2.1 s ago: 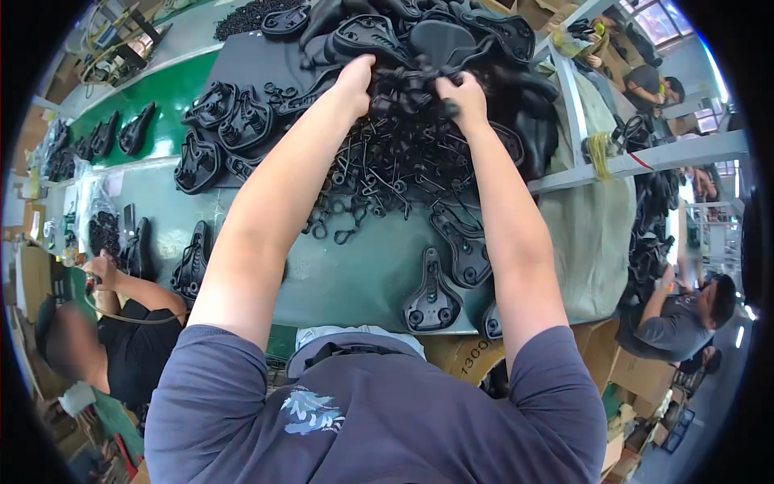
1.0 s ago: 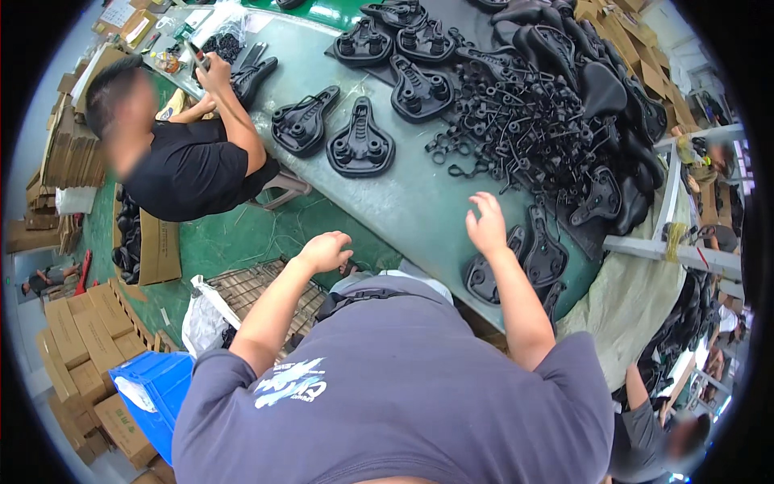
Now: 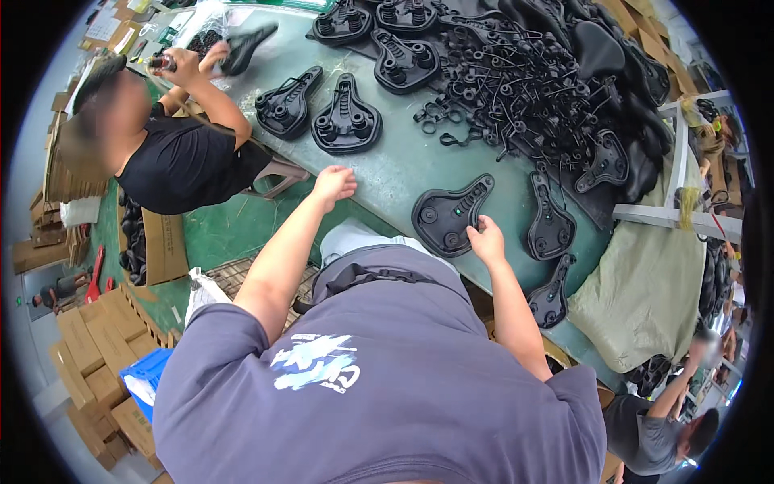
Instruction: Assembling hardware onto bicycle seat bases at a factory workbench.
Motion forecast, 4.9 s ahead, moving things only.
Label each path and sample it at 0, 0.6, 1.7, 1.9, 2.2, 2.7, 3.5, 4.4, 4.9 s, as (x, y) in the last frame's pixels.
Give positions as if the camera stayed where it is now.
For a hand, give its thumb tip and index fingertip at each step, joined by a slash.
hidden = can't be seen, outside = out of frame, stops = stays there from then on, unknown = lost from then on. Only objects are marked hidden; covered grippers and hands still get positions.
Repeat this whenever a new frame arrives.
black bicycle seat base: (449, 218) (448, 216) (443, 213) (429, 193) (423, 186) (402, 179) (406, 184) (411, 184) (410, 191)
black bicycle seat base: (549, 224) (549, 224) (549, 224) (549, 224) (542, 217) (494, 208) stops
black bicycle seat base: (550, 296) (550, 296) (550, 296) (550, 296) (550, 296) (564, 301) (536, 256) stops
black bicycle seat base: (605, 160) (605, 160) (605, 160) (605, 160) (605, 160) (605, 160) (598, 155) (586, 259) (586, 259)
black bicycle seat with rails: (346, 121) (336, 112) (297, 82) stops
black bicycle seat with rails: (405, 63) (405, 63) (398, 66) (365, 71) (357, 69) stops
left hand: (349, 169)/(347, 171) (325, 139)/(334, 142) (390, 94)/(392, 99) (343, 96)/(345, 100) (382, 131)/(377, 121) (407, 158)/(404, 148) (406, 161)/(402, 151) (404, 162)/(401, 151) (402, 170)/(399, 159)
right hand: (469, 227)/(480, 217) (460, 238)/(468, 228) (455, 232)/(467, 227) (456, 214)/(465, 204) (553, 217)/(568, 211) (546, 254)/(558, 250) (594, 166)/(590, 176) (582, 202)/(583, 190) (591, 148)/(603, 136)

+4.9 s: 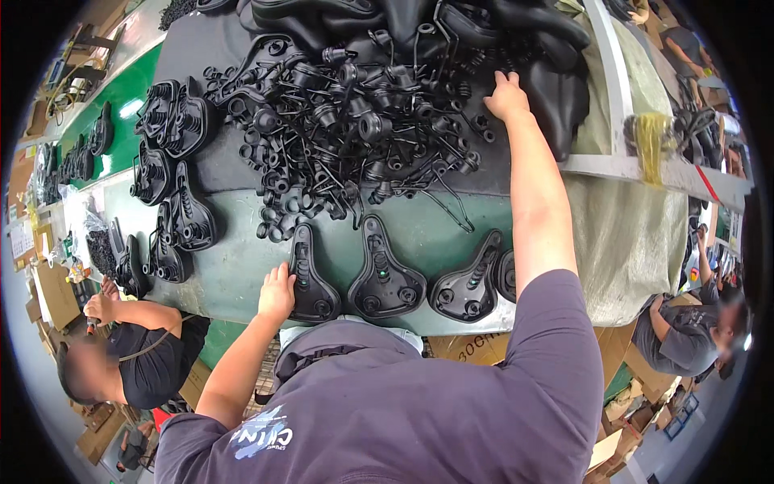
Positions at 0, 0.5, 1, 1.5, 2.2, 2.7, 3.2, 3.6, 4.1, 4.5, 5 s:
black bicycle seat base: (311, 287) (313, 282) (301, 288) (301, 288) (301, 288) (301, 288) (301, 288) (301, 288) (303, 292) (302, 294) (294, 302)
small black coil spring: hidden (510, 116) (326, 291) (283, 310) (289, 309) (289, 309) (289, 309) (289, 309) hidden hidden hidden
small black coil spring: hidden hidden (341, 292) (318, 313) (328, 298) (325, 304) stops
black double-ring plastic bracket: hidden hidden hidden hidden (256, 226) (255, 192) (257, 273) (259, 263) (294, 305) (295, 305) (289, 308)
black wire seat rail: (450, 206) (450, 206) (450, 206) (450, 206) (450, 206) (450, 206) (432, 216) (400, 282) (375, 267) (336, 292) (317, 253)
left hand: (290, 276)/(284, 264) (295, 271)/(288, 261) (327, 294)/(335, 273) (294, 312)/(290, 296) (292, 281)/(285, 268) (257, 194)/(258, 187) (257, 283)/(250, 274) (261, 280)/(252, 267) (302, 310)/(303, 293) (305, 310)/(302, 291) (300, 312)/(297, 294)
right hand: (489, 100)/(497, 73) (499, 119)/(513, 111) (342, 300)/(338, 275) (320, 315)/(321, 298) (335, 302)/(333, 287) (423, 228)/(434, 211) (456, 241)/(460, 229) (409, 268)/(405, 257) (368, 270)/(396, 239) (331, 271)/(340, 262) (317, 227)/(318, 222)

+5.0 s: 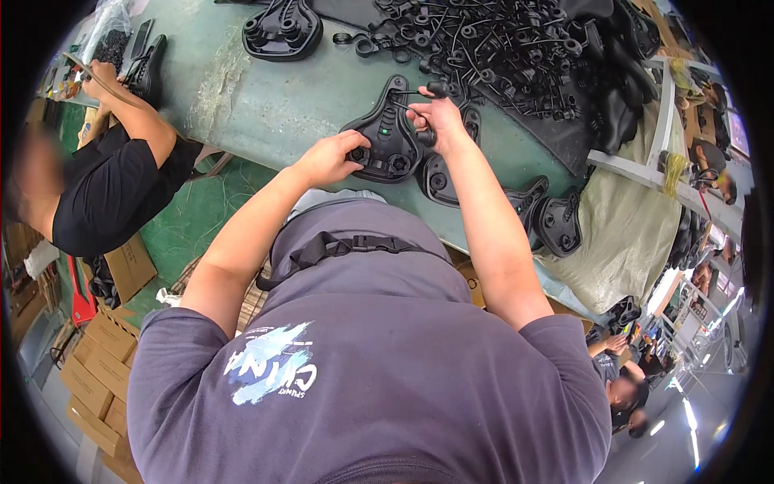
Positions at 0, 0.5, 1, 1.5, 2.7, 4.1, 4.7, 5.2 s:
black bicycle seat base: (386, 140) (386, 138) (384, 139) (391, 120) (154, 68) stops
black bicycle seat base: (444, 168) (444, 168) (444, 168) (444, 168) (394, 146) (386, 126) stops
black bicycle seat base: (526, 202) (526, 202) (526, 202) (526, 202) (501, 211) (507, 194) stops
black wire seat rail: (422, 111) (414, 102) (388, 120) (400, 103) (228, 72) hidden hidden hidden
small black coil spring: hidden hidden hidden hidden hidden (413, 142) (346, 144) (354, 149)
small black coil spring: hidden hidden hidden hidden hidden (478, 147) (388, 155) (395, 158)
left hand: (355, 169)/(366, 147) (354, 169)/(365, 146) (366, 153)/(364, 120) (386, 108)/(374, 101) (374, 130)/(369, 111) (425, 154)/(437, 130) (347, 158)/(350, 133) (360, 153)/(363, 130)
right hand: (425, 93)/(418, 93) (403, 99)/(413, 113) (377, 117)/(404, 106) (382, 116)/(409, 93) (515, 188)/(533, 191) (468, 151)/(483, 135) (379, 164)/(382, 152) (413, 154)/(424, 131)

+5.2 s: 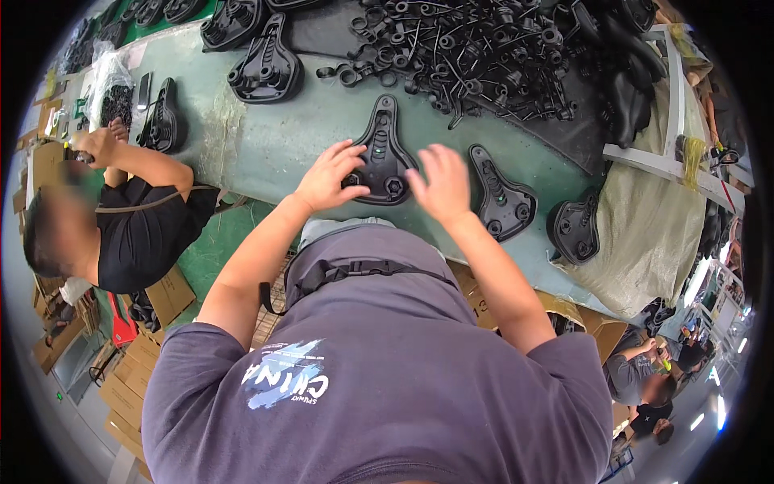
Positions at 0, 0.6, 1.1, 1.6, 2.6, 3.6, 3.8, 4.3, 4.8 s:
black bicycle seat base: (382, 161) (382, 161) (382, 161) (382, 161) (376, 166) (365, 153) (366, 160) (374, 165) (353, 180)
black bicycle seat base: (504, 201) (504, 201) (504, 201) (504, 201) (504, 201) (504, 201) (504, 201) (504, 201) (495, 222)
black double-ring plastic bracket: (335, 71) (345, 72) (315, 156) (315, 172) (353, 183) (348, 180) hidden hidden hidden
black wire seat rail: (463, 106) (463, 106) (483, 112) (680, 99) (421, 181) (363, 158) (368, 144) (373, 159) (347, 176)
black wire seat rail: hidden hidden hidden (599, 108) (497, 188) stops
left hand: (359, 184)/(358, 162) (357, 86)/(348, 74) (300, 167)/(311, 174) (309, 153)/(326, 134) (353, 194)/(355, 170) (357, 194)/(359, 168) (368, 166)/(350, 137) (366, 135)/(355, 139) (324, 188)/(323, 180)
right hand: (411, 179)/(419, 154) (446, 131)/(466, 117) (520, 119)/(521, 113) unknown

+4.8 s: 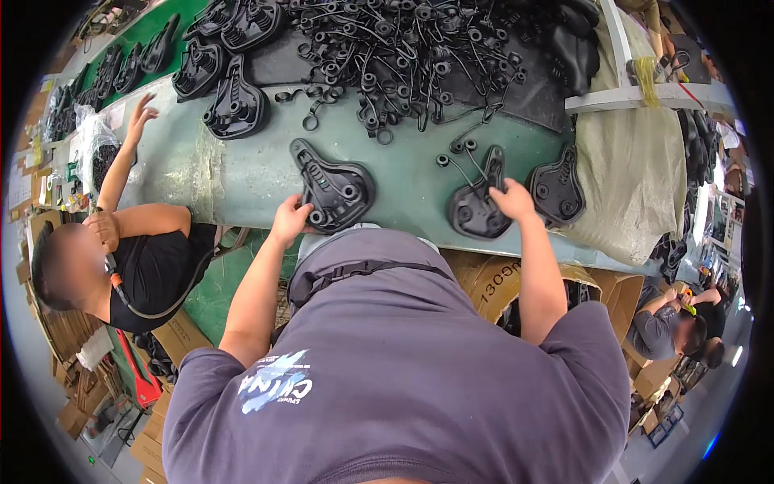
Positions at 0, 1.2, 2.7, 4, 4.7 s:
black bicycle seat base: (333, 190) (223, 176) stops
black bicycle seat base: (480, 203) (353, 174) (344, 176) (359, 162) (350, 163)
black bicycle seat base: (556, 190) (556, 190) (556, 190) (497, 220) (476, 202)
black wire seat rail: (327, 188) (217, 176) stops
small black coil spring: hidden hidden (456, 187) (456, 187) (402, 170)
small black coil spring: hidden hidden (538, 79) (336, 179) (334, 182)
left hand: (310, 205)/(308, 199) (329, 185)/(317, 163) (314, 180)/(315, 155) (340, 190)/(341, 166) (343, 183)/(329, 176)
right hand: (490, 189)/(502, 184) (483, 112)/(486, 110) (531, 86)/(542, 87) (518, 200)/(515, 214) (400, 184)/(395, 165)

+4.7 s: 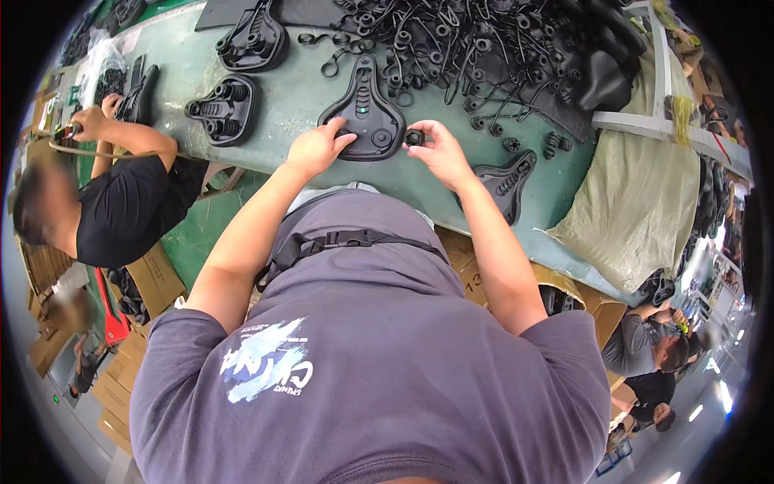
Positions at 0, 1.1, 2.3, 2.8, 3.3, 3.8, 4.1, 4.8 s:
black bicycle seat base: (363, 119) (361, 120) (365, 118) (366, 120) (367, 118) (358, 117) (369, 103) (200, 35)
black bicycle seat base: (505, 185) (505, 185) (505, 185) (505, 185) (505, 185) (505, 185) (505, 185) (496, 199)
small black coil spring: (415, 138) (380, 139) (380, 139) (380, 139) (380, 139) hidden hidden hidden
black double-ring plastic bracket: (334, 60) (330, 66) (328, 125) (338, 137) (335, 136) hidden hidden hidden
black wire seat rail: hidden hidden (430, 142) (428, 134) (396, 85) (359, 96) (369, 82) (193, 36)
left hand: (351, 137)/(337, 128) (339, 78)/(329, 62) (328, 138)/(329, 112) (341, 152)/(345, 127) (340, 150)/(343, 127) (352, 122)/(335, 98) (357, 87)/(347, 88) (192, 63)/(198, 59)
right hand: (411, 151)/(410, 130) (429, 109)/(433, 97) (453, 150)/(454, 153) (431, 154)/(444, 119) (391, 72)/(389, 77) (349, 109)/(381, 78) (358, 101)/(383, 77) (520, 199)/(523, 207)

